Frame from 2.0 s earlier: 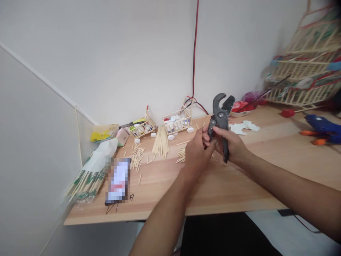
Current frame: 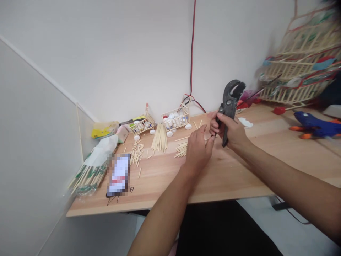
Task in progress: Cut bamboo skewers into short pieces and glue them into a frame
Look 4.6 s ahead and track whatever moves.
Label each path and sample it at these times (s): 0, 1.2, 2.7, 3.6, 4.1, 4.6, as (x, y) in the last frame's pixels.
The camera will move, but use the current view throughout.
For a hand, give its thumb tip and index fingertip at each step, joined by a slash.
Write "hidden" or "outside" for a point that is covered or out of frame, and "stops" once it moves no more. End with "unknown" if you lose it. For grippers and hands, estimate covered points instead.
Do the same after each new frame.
black pipe cutter: (229, 110) (246, 129) (252, 134) stops
left hand: (213, 137)/(209, 125) (197, 137)/(193, 133) (181, 138)/(185, 138) (174, 139)/(178, 137) (177, 140)/(179, 142) (176, 140)/(178, 142)
right hand: (217, 114)/(216, 118) (241, 135)/(251, 126) unknown

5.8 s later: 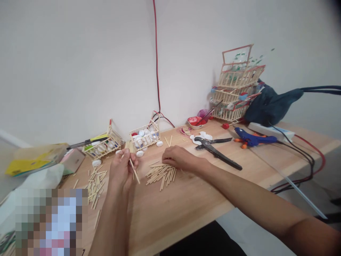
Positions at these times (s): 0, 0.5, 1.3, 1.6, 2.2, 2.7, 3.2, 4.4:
blue hot glue gun: (251, 138) (251, 138) (251, 138) (251, 138) (251, 138) (251, 138) (251, 138) (259, 125)
cut bamboo stick: (134, 169) (137, 172) (137, 164) (139, 162) (145, 167) (149, 160) (148, 161) (155, 164)
left hand: (133, 149)/(130, 152) (140, 153)/(139, 151) (144, 155)/(143, 154) (144, 154)/(143, 154) (152, 155)/(152, 156) (157, 153)/(154, 160) (155, 155)/(152, 161) (163, 159)/(158, 167)
right hand: (163, 162)/(164, 163) (157, 158)/(157, 159) (155, 161)/(154, 160) (155, 163)/(154, 162) (158, 154)/(158, 156) (158, 155)/(160, 156) (167, 152)/(165, 148) (260, 131)/(259, 128)

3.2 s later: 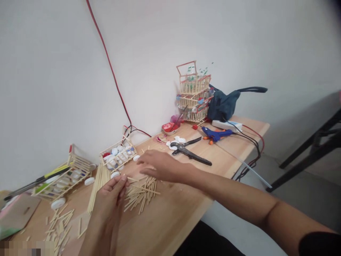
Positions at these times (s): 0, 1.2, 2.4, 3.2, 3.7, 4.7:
blue hot glue gun: (214, 134) (217, 124) (147, 159) (146, 163) stops
cut bamboo stick: (121, 185) (130, 186) (121, 189) (120, 193) stops
left hand: (128, 177)/(128, 183) (138, 179)/(136, 187) (129, 180)/(129, 185) (125, 177)/(126, 177) stops
right hand: (141, 169)/(139, 165) (218, 129)/(217, 126) (143, 168)/(148, 176) (142, 173)/(154, 182) (143, 173)/(155, 181) (143, 172)/(157, 180)

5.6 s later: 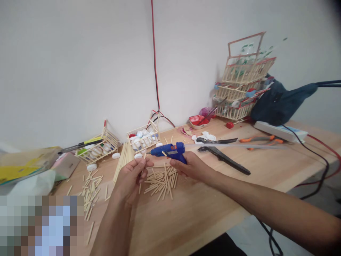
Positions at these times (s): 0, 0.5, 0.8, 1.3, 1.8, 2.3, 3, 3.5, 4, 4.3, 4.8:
right hand: (169, 160)/(180, 170) (169, 160)/(180, 170) (169, 160)/(180, 170) (169, 161)/(179, 169) (169, 161)/(178, 169) (168, 162)/(175, 170) (168, 162)/(174, 168) (169, 161)/(175, 168) (168, 163)/(177, 169) (169, 162)/(175, 168) (169, 162)/(172, 167)

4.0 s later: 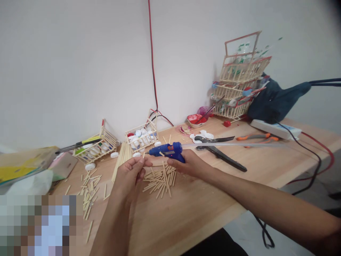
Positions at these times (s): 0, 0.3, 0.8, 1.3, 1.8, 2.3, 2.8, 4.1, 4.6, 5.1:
blue hot glue gun: (169, 151) (170, 150) (170, 151) (170, 150) (171, 148) (170, 150) (171, 148) (258, 133) (255, 136) (257, 138)
cut bamboo stick: (140, 171) (140, 170) (141, 171) (141, 171) (142, 170) (140, 171) (137, 169) (140, 171) (136, 170) (133, 169)
left hand: (149, 158)/(148, 161) (147, 158)/(147, 160) (149, 158)/(149, 159) (147, 157)/(149, 159) (148, 158)/(150, 160) (147, 158)/(148, 159) (145, 157)/(145, 157) (147, 161)/(147, 159) (143, 160)/(144, 158) (140, 159)/(140, 158)
right hand: (167, 161)/(175, 167) (167, 161)/(174, 166) (167, 161)/(170, 165) (167, 159)/(173, 169) (167, 157)/(174, 167) (167, 158)/(175, 168) (167, 157)/(175, 167) (257, 140)/(257, 133) (257, 142)/(257, 135) (218, 136)/(218, 138)

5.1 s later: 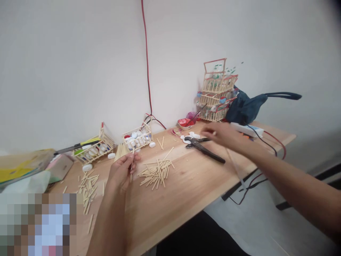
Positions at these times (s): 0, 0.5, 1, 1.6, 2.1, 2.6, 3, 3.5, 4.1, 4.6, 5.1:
cut bamboo stick: (132, 164) (131, 165) (137, 163) (143, 163) stops
left hand: (138, 154)/(138, 155) (136, 154)/(136, 155) (143, 154)/(143, 154) (149, 155)/(149, 155) (150, 155)/(149, 155) (151, 156)/(150, 155) (152, 156)/(149, 156) (152, 156)/(150, 157) (152, 157)/(150, 157) (152, 157)/(150, 159) (152, 158)/(150, 161)
right hand: (202, 134)/(202, 137) (147, 171)/(150, 168) (154, 150)/(155, 154) (155, 150)/(157, 154) (155, 149)/(157, 155) (155, 150)/(158, 155) stops

